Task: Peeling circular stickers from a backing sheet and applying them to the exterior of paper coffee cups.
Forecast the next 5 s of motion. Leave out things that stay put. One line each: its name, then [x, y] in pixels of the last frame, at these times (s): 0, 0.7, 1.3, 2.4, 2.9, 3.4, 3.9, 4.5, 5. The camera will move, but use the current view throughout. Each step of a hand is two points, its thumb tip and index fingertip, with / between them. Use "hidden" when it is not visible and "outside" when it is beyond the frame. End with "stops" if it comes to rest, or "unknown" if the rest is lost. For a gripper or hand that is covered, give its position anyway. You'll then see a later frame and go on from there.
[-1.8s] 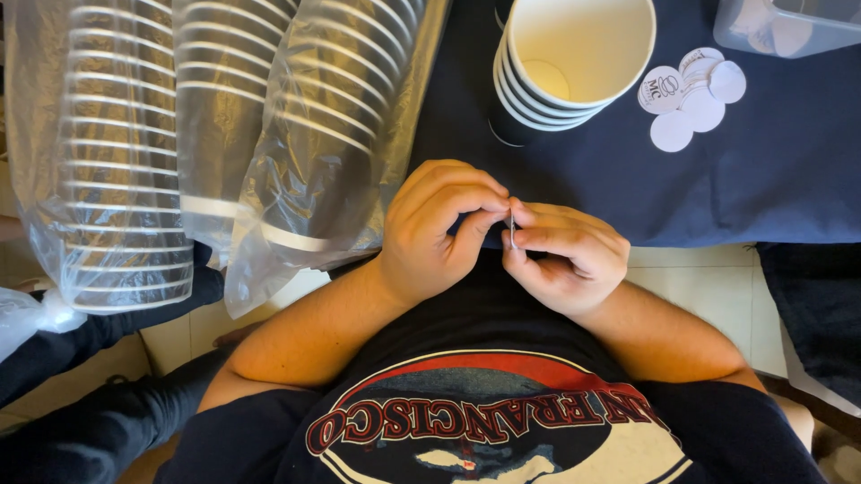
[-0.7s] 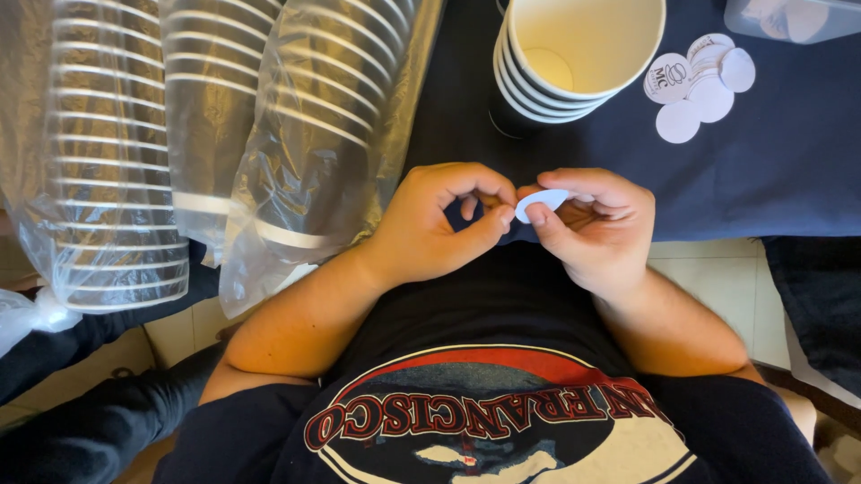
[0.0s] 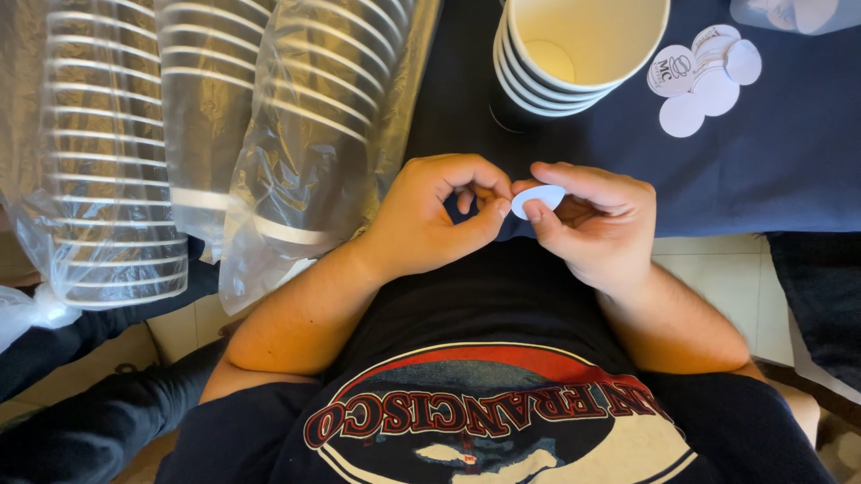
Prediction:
stack of black paper cups: [576, 54] [576, 54] [576, 54] [576, 54] [576, 54] [576, 54] [576, 54] [601, 71] [523, 65]
single black paper cup: [515, 116] [515, 116] [515, 116] [515, 116] [515, 116] [515, 116] [515, 116] [536, 137] [540, 137]
round white MC logo sticker: [537, 202] [536, 202] [533, 203] [525, 202] [533, 180] [542, 181] [585, 154] [568, 168] [582, 164]
blank white sticker backing disc: [538, 202] [537, 202] [535, 202] [625, 120] [636, 85] stops
left hand: [506, 208]/[510, 203] [506, 208]/[510, 203] [507, 210]/[506, 205] [491, 200]/[490, 201] [493, 180]/[498, 184] [532, 200]/[533, 194] [526, 170]/[501, 109] [534, 152]/[513, 74] [531, 159]/[504, 68]
right hand: [524, 214]/[536, 172] [524, 213]/[535, 170] [521, 216]/[532, 174] [658, 116]/[655, 118] [565, 208]/[550, 200] [563, 178]/[551, 190] [605, 157]/[593, 153] [588, 164]/[579, 166] [588, 179]/[585, 167]

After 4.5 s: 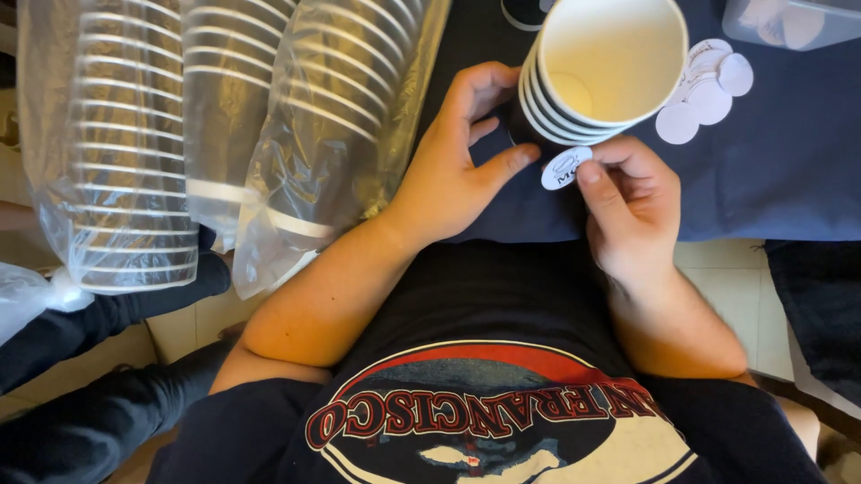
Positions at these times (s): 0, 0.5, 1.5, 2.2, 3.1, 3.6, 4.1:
stack of black paper cups: [597, 74] [524, 68] [538, 72] [573, 97] [499, 133] stops
single black paper cup: [537, 137] [540, 137] [539, 148] [565, 174] [542, 189] [548, 186] [551, 191]
round white MC logo sticker: [566, 168] [580, 165] [569, 160] [578, 193] [542, 219] stops
left hand: [534, 152]/[516, 79] [531, 158]/[507, 73] [543, 178]/[500, 79] [549, 199]/[540, 110] [518, 214]/[529, 152] [521, 204]/[530, 147] [518, 206]/[532, 155]
right hand: [586, 164]/[577, 167] [585, 179]/[583, 168] [573, 169]/[579, 155] [628, 172]/[608, 119] [597, 194]/[570, 111] [560, 214]/[579, 114] [539, 232]/[578, 121]

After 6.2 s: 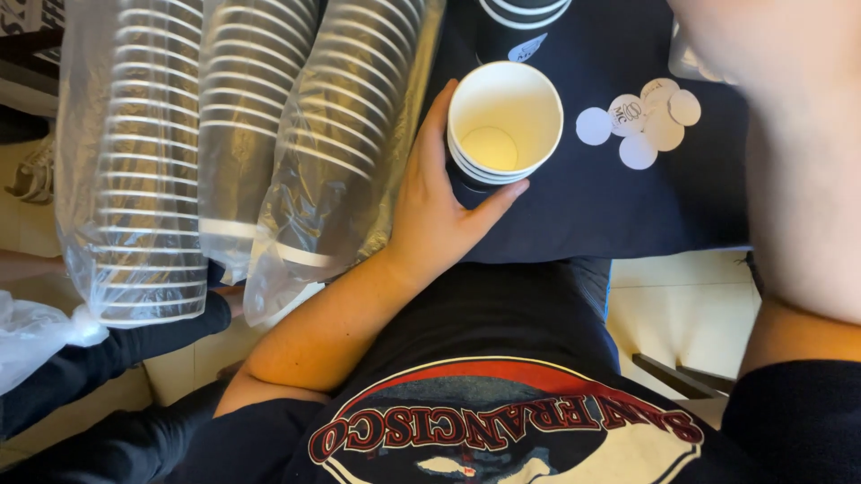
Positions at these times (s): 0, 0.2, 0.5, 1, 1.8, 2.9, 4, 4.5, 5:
stack of black paper cups: [503, 128] [523, 133] [523, 112] [541, 104] stops
round white MC logo sticker: hidden hidden hidden [638, 130] [528, 202] [524, 215] [533, 214] [529, 221] [529, 221]
left hand: [519, 184]/[449, 90] [513, 196]/[473, 109] [511, 180]/[465, 95] [517, 182]/[492, 189] [511, 184]/[510, 184] [513, 192]/[511, 196] [519, 196]/[523, 195] [515, 198]/[520, 200] [513, 197]/[516, 205]

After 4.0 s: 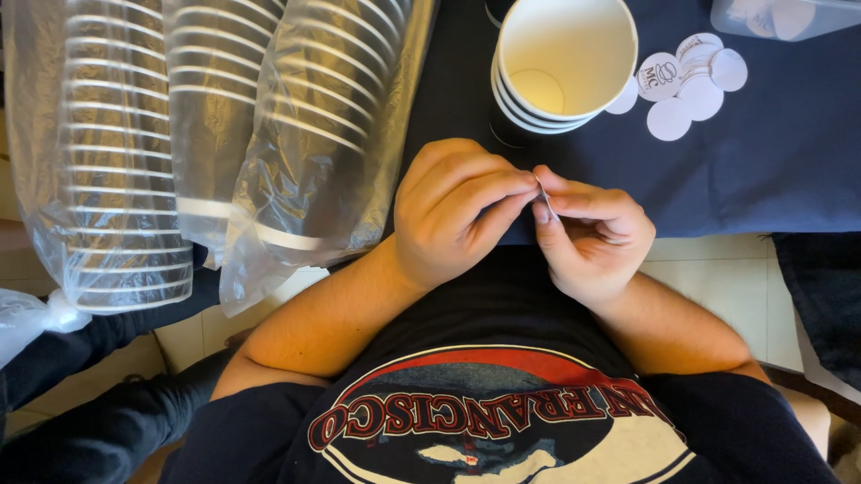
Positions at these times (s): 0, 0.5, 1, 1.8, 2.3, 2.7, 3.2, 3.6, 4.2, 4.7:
round white MC logo sticker: [545, 199] [540, 206] [540, 206] [564, 189] [561, 192] [556, 195] stops
right hand: [534, 210]/[551, 200] [529, 217]/[550, 213] [529, 216]/[550, 216] [561, 195]/[580, 187] [550, 196]/[573, 186] [545, 199]/[568, 192] [542, 201]/[565, 197] stops

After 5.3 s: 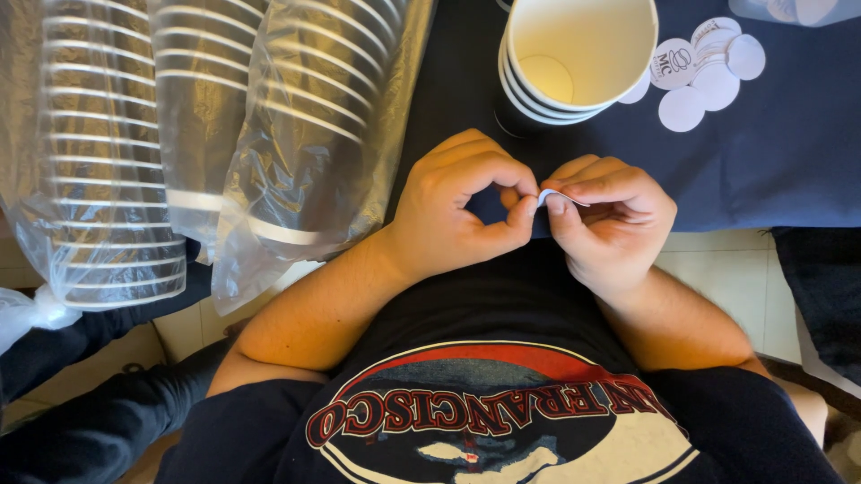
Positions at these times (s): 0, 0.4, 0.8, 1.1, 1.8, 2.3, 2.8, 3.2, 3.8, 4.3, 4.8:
round white MC logo sticker: [560, 195] [558, 195] [558, 194] [556, 194] [558, 192] [565, 191] [562, 192] [561, 195] [564, 193] [561, 192] [558, 223]
right hand: [541, 200]/[570, 198] [543, 199]/[571, 197] [542, 200]/[570, 198] [542, 200]/[570, 198] [543, 198]/[571, 197] [551, 201]/[580, 195] [548, 203]/[577, 196] [546, 203]/[575, 197] [547, 205]/[577, 196] [549, 201]/[579, 193] [542, 223]/[568, 226]

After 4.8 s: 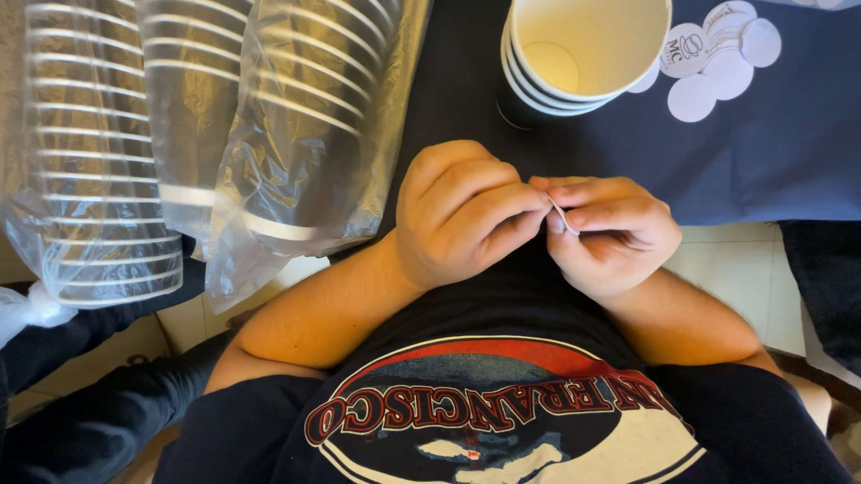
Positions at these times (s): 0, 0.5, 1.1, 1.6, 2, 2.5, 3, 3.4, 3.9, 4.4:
round white MC logo sticker: [562, 219] [554, 219] [552, 232] [552, 232] stops
left hand: [542, 185]/[539, 197] [538, 186]/[534, 199] [540, 211]/[529, 220] [541, 214]/[530, 218] [539, 220]/[529, 222] [538, 212]/[531, 221] [534, 214]/[531, 220] [531, 214]/[532, 222] [531, 219]/[529, 225] [532, 219]/[526, 223]
right hand: [546, 219]/[573, 221] [538, 225]/[565, 231] [535, 243]/[561, 250] [538, 242]/[563, 248] [537, 242]/[561, 253] [536, 240]/[560, 251] [536, 240]/[559, 250] [535, 241]/[560, 252] [532, 243]/[559, 252] [530, 246]/[555, 252]

